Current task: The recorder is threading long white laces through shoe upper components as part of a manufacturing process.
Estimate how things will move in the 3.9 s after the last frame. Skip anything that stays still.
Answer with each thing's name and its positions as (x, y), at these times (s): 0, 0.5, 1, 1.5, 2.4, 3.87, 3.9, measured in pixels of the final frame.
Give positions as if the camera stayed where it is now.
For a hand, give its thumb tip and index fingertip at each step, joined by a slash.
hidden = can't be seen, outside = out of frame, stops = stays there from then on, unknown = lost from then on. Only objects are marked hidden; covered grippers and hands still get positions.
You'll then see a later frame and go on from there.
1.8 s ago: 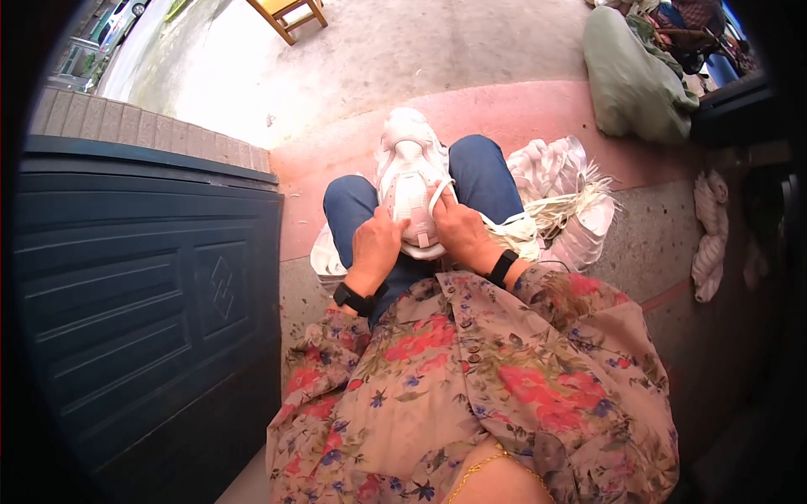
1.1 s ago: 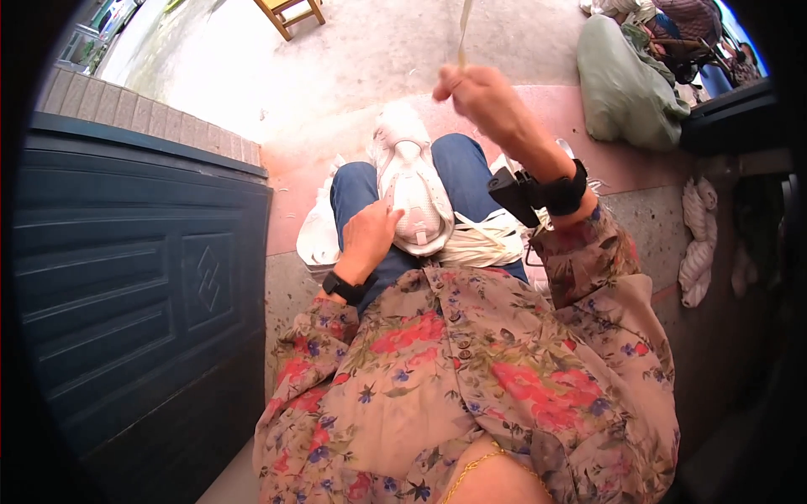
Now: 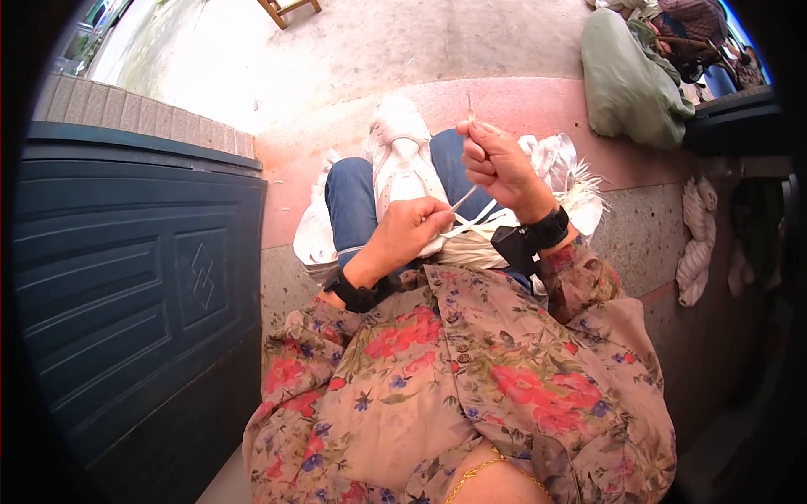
white shoelace: (463, 198) (427, 179) (481, 191) (477, 191) (404, 180) (435, 170) (439, 169)
white mesh shoe upper: (407, 186) (407, 186) (417, 199) (416, 202) (412, 201) stops
left hand: (444, 213)/(442, 210) (404, 177)/(397, 175) (403, 175)/(396, 177) (399, 186)/(391, 178) (398, 187)/(391, 185) (384, 196)/(385, 193) (404, 191)/(405, 191)
right hand: (479, 123)/(463, 132) (436, 175)/(435, 176) (420, 176)/(424, 177) (418, 173)/(417, 173) (414, 171)/(410, 160) (465, 192)/(461, 188) (449, 202)/(445, 196)

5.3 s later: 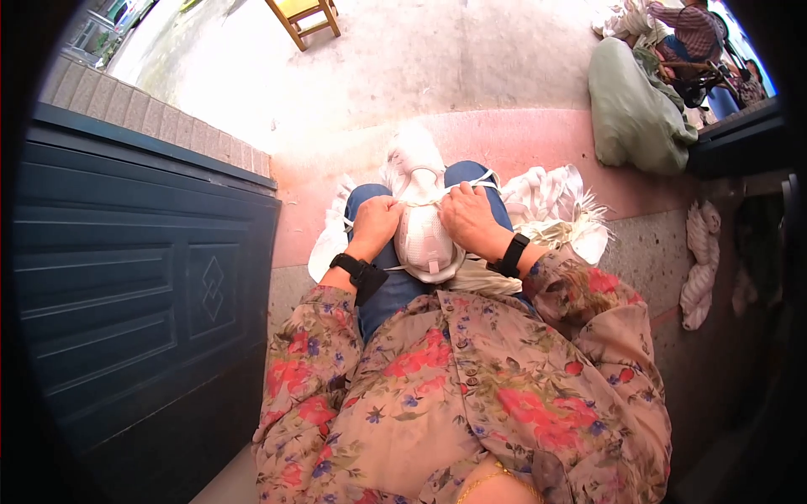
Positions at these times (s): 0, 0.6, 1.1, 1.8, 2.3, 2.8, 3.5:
white shoelace: (421, 203) (422, 203) (421, 203) (445, 184) (445, 184) (437, 192) (432, 205)
left hand: (401, 204)/(398, 210) (403, 209)/(399, 207) (413, 212)/(402, 209) (407, 209)/(404, 210) (403, 210)/(404, 211) (433, 230)/(437, 220) (436, 217)/(435, 213)
right hand: (446, 214)/(452, 207) (451, 211)/(442, 203) (442, 217)/(438, 210) (415, 210)/(421, 210) (416, 219)/(419, 219) (452, 228)/(459, 230) (442, 205)/(433, 202)

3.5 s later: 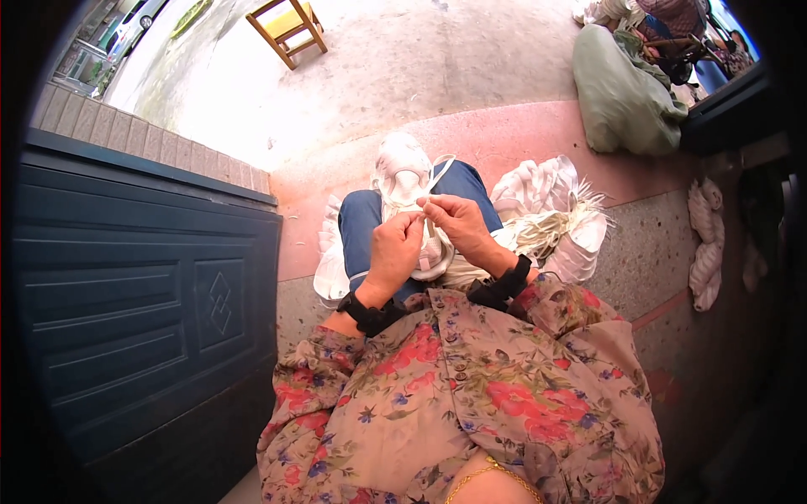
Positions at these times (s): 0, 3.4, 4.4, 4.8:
white shoelace: (416, 208) (383, 188) (407, 203) (403, 205)
white mesh shoe upper: (424, 229) (424, 229) (424, 229) (408, 220)
left hand: (421, 218)/(420, 216) (245, 146)/(256, 153) (380, 209)/(385, 210) (382, 218)/(381, 218)

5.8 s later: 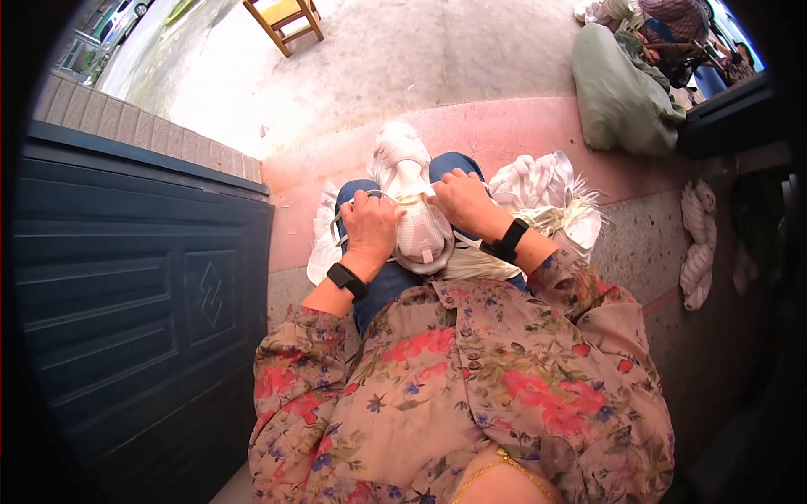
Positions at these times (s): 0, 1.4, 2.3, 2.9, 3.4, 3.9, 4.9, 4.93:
white shoelace: (411, 199) (423, 188) (431, 206) (439, 201) (416, 197) (429, 198) (449, 203) (449, 203)
left hand: (398, 214)/(387, 211) (414, 195)/(408, 193) (401, 200)/(400, 191) (379, 189)/(383, 185) (382, 185)/(386, 181) (402, 186)/(399, 187) (417, 195)/(414, 189) (416, 195)/(415, 189)
right hand: (431, 206)/(442, 200) (433, 213)/(429, 208) (656, 77)/(650, 87) (403, 212)/(405, 211) (424, 223)/(430, 222) unknown

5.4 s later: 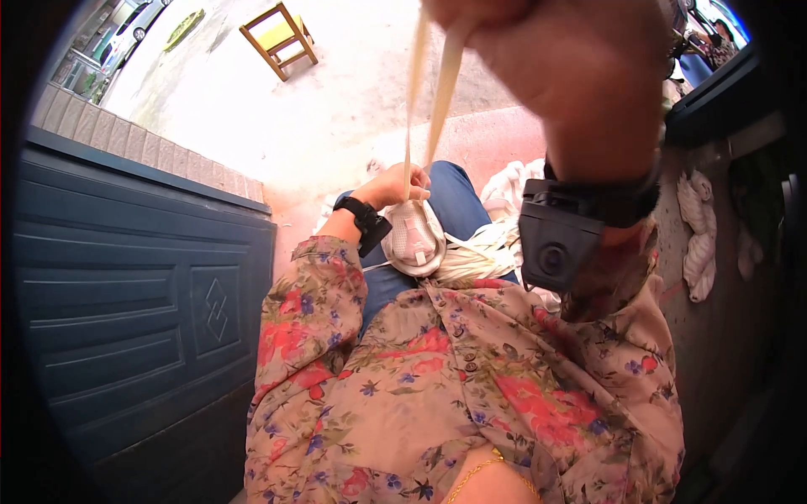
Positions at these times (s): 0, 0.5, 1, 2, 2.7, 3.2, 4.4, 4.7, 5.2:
white shoelace: (410, 183) (391, 162) (403, 207) (405, 213) (406, 213) (408, 216) (434, 201) (406, 207) (407, 211)
left hand: (424, 195)/(423, 190) (421, 202)/(427, 189) (178, 241)/(186, 239) (377, 226)/(378, 228) (386, 223)/(378, 225) (384, 236)/(379, 233) (433, 196)/(434, 179) (382, 208)/(386, 193) (372, 216)/(375, 198)

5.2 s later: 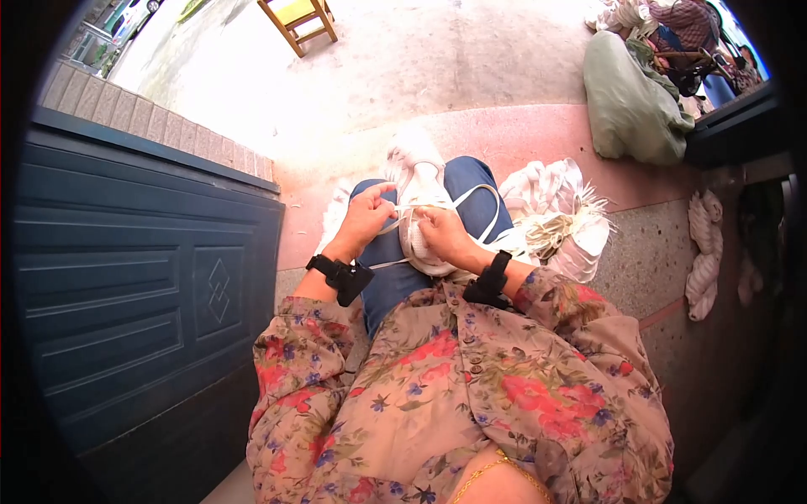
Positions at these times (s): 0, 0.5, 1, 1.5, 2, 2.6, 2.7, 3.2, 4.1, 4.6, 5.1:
white shoelace: (426, 205) (430, 205) (427, 203) (444, 193) (434, 205) (438, 211) (432, 207) (435, 213) (427, 205) stops
left hand: (391, 208)/(394, 189) (393, 204)/(403, 193) (389, 199)/(394, 187) (467, 228)/(478, 217) (254, 172)/(268, 176) (388, 147)/(390, 131) (383, 188)/(388, 186) (417, 218)/(418, 214) (301, 185)/(308, 191) (413, 227)/(411, 227) (427, 221)/(426, 226)
right hand: (422, 219)/(416, 219) (416, 228)/(417, 223) (491, 150)/(514, 180) (655, 34)/(659, 76) (618, 127)/(610, 126) (651, 127)/(649, 155) (689, 169)/(689, 187) (693, 211)/(687, 223) (456, 221)/(465, 225) (458, 235)/(466, 237) (455, 220)/(453, 208)

